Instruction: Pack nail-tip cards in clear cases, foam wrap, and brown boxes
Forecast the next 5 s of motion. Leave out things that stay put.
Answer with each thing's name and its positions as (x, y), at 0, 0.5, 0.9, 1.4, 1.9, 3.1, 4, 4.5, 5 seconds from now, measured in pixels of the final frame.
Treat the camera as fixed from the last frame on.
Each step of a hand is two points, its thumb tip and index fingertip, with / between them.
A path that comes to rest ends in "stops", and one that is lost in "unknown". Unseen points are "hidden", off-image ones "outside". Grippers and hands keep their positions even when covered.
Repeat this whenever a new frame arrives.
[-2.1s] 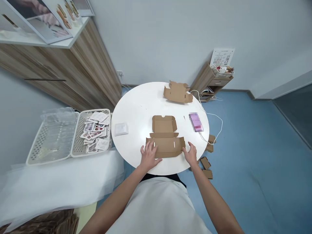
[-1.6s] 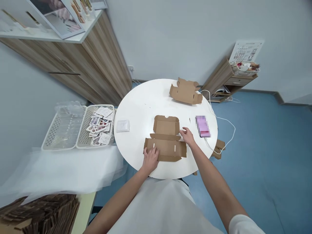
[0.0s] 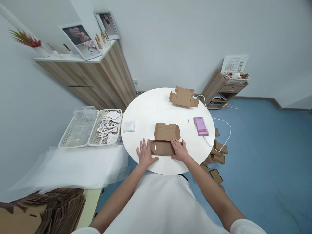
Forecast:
left hand: (157, 157)/(149, 140) (149, 152)/(147, 145) (149, 152)/(149, 146) (149, 151)/(149, 147) (155, 150)/(151, 146) (157, 157)/(152, 140) (158, 162)/(156, 142) stops

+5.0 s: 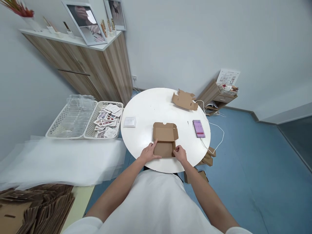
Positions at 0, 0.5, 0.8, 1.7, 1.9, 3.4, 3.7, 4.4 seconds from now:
brown cardboard mailer box: (165, 142) (165, 142) (166, 142) (168, 141) (170, 136) (171, 131) stops
left hand: (160, 158)/(157, 141) (156, 155)/(155, 147) (157, 155)/(155, 146) (159, 153)/(155, 148) (162, 149)/(158, 144) (138, 140)/(134, 137) (131, 129)/(125, 127) (128, 127)/(127, 125)
right hand: (176, 151)/(176, 151) (176, 152)/(176, 151) (176, 153)/(177, 151) (179, 152)/(177, 151) (182, 148)/(180, 147) (178, 145)/(178, 144) (144, 133)/(145, 131) (136, 126)/(137, 124)

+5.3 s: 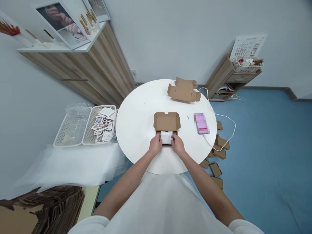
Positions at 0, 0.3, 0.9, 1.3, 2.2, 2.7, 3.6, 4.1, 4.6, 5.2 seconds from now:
brown cardboard mailer box: (166, 130) (166, 130) (166, 130) (166, 130) (166, 133) (166, 141) (167, 143) (166, 140) stops
left hand: (161, 140)/(162, 137) (162, 145)/(164, 141) (161, 142)/(163, 139) (148, 122)/(152, 125) (145, 127)/(154, 128) (156, 141)/(156, 140) (157, 150)/(156, 144) (156, 141)/(154, 135) stops
right hand: (173, 141)/(171, 138) (172, 144)/(170, 139) (173, 143)/(171, 138) (186, 121)/(182, 125) (184, 125)/(176, 125) (179, 141)/(177, 137) (179, 148)/(179, 141) (178, 136)/(178, 139) (178, 135)/(176, 134) (178, 141)/(177, 134)

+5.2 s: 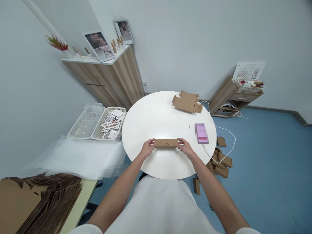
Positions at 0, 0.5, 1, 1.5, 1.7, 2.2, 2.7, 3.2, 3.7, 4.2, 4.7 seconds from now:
brown cardboard mailer box: (166, 144) (163, 148) (162, 154) (163, 156) (166, 158) (214, 179) (254, 175) (243, 165) hidden hidden hidden
left hand: (156, 144)/(155, 140) (154, 153)/(152, 151) (152, 158)/(151, 153) (153, 159)/(153, 153) (155, 161)/(155, 155) (202, 178)/(203, 168) (239, 185)/(239, 174) (207, 181)/(204, 174) (150, 167)/(151, 160) (118, 172)/(119, 168) (112, 160)/(113, 156)
right hand: (178, 146)/(177, 140) (173, 156)/(174, 152) (170, 164)/(173, 158) (170, 165)/(173, 161) (174, 167)/(176, 164) (226, 196)/(227, 194) unknown

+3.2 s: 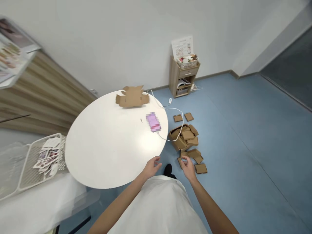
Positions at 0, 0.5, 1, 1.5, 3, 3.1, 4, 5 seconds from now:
white card with pink nail tips: hidden hidden hidden hidden (26, 178) (23, 177) (56, 167) (110, 152)
left hand: (161, 164)/(160, 158) (95, 186)/(98, 177) (60, 213)/(65, 206) (47, 205)/(50, 198) (13, 182)/(20, 180) (12, 183)/(20, 181) (48, 173)/(54, 169) (106, 159)/(110, 156)
right hand: (181, 161)/(181, 157) (119, 170)/(123, 167) (67, 199)/(72, 196) (62, 187)/(66, 185) (34, 169)/(35, 169) (30, 171)/(30, 171) (62, 163)/(63, 160) (113, 149)/(117, 149)

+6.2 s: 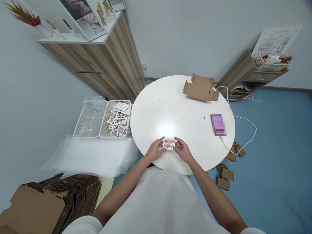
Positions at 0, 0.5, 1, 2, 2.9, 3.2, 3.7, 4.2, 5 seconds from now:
white card with pink nail tips: (169, 144) (146, 133) (145, 131) (144, 124) stops
left hand: (166, 149)/(165, 137) (142, 138)/(143, 129) (142, 138)/(141, 129) (141, 132)/(140, 124) (138, 142)/(137, 137) (135, 150)/(134, 147) (105, 158)/(106, 155) (86, 152)/(85, 148) (87, 131)/(84, 124)
right hand: (174, 148)/(174, 138) (148, 139)/(150, 128) (147, 136)/(151, 127) (146, 133)/(150, 123) (151, 142)/(152, 134) (149, 145)/(148, 143) (120, 148)/(121, 146) (101, 143)/(103, 139) (86, 131)/(89, 124)

